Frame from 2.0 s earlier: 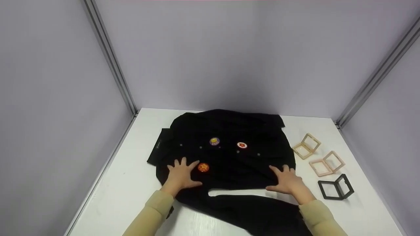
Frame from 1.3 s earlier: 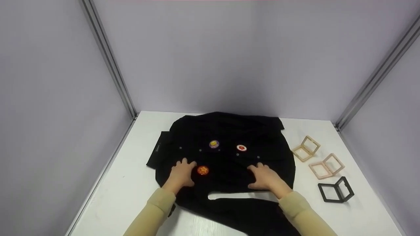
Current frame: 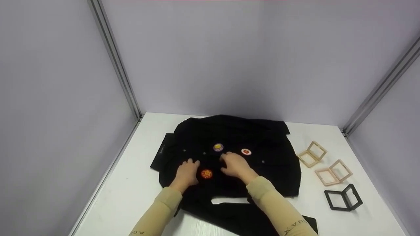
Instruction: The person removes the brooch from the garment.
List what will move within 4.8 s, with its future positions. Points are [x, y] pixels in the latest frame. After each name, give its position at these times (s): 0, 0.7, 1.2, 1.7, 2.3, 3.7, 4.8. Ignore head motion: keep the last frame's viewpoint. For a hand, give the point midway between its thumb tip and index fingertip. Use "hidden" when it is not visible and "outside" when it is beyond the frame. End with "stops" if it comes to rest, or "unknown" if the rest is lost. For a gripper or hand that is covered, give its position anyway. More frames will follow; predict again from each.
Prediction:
right hand: [221, 166] [215, 166] [211, 171] [210, 173] [208, 177] [207, 175] [208, 173]

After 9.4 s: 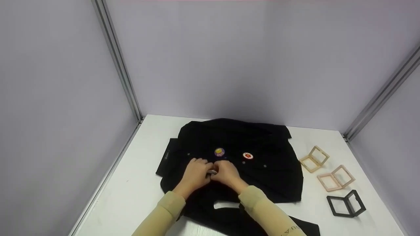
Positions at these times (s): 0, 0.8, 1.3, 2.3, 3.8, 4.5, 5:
round orange-red brooch: [213, 171] [215, 169] [217, 167] [219, 166] [220, 169] [221, 172] [224, 172]
left hand: [209, 172] [210, 168] [211, 167] [215, 166] [214, 171] [215, 172] [216, 176]
right hand: [212, 175] [215, 171] [216, 169] [219, 167] [219, 170] [220, 172] [223, 172]

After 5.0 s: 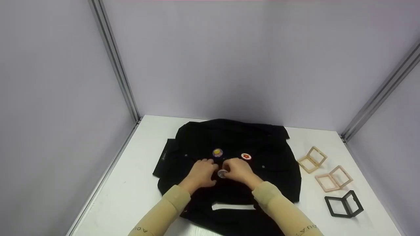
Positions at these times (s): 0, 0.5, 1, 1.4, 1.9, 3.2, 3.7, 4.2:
round orange-red brooch: [222, 173] [226, 174] [232, 174] [234, 175] [238, 175] [261, 170] [272, 170] [283, 170]
left hand: [214, 177] [209, 180] [201, 182] [196, 184] stops
right hand: [222, 173] [226, 173] [231, 174] [234, 175] [238, 174] [260, 170] [271, 169] [281, 169]

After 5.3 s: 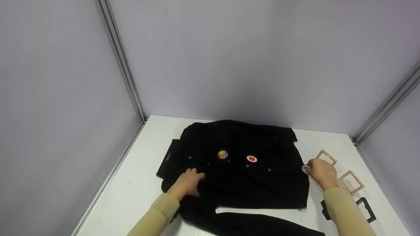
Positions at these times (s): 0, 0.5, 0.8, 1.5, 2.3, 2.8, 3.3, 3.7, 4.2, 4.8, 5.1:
round orange-red brooch: [307, 169] [314, 168] [316, 165] [317, 165] [318, 165] [316, 165] stops
right hand: [305, 169] [312, 168] [314, 167] [318, 167] [319, 169] [318, 165] [318, 164] [317, 167] [317, 171] stops

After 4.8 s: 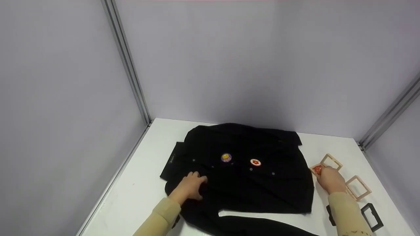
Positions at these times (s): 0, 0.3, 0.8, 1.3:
right hand: [321, 176] [321, 176] [319, 171] [311, 174]

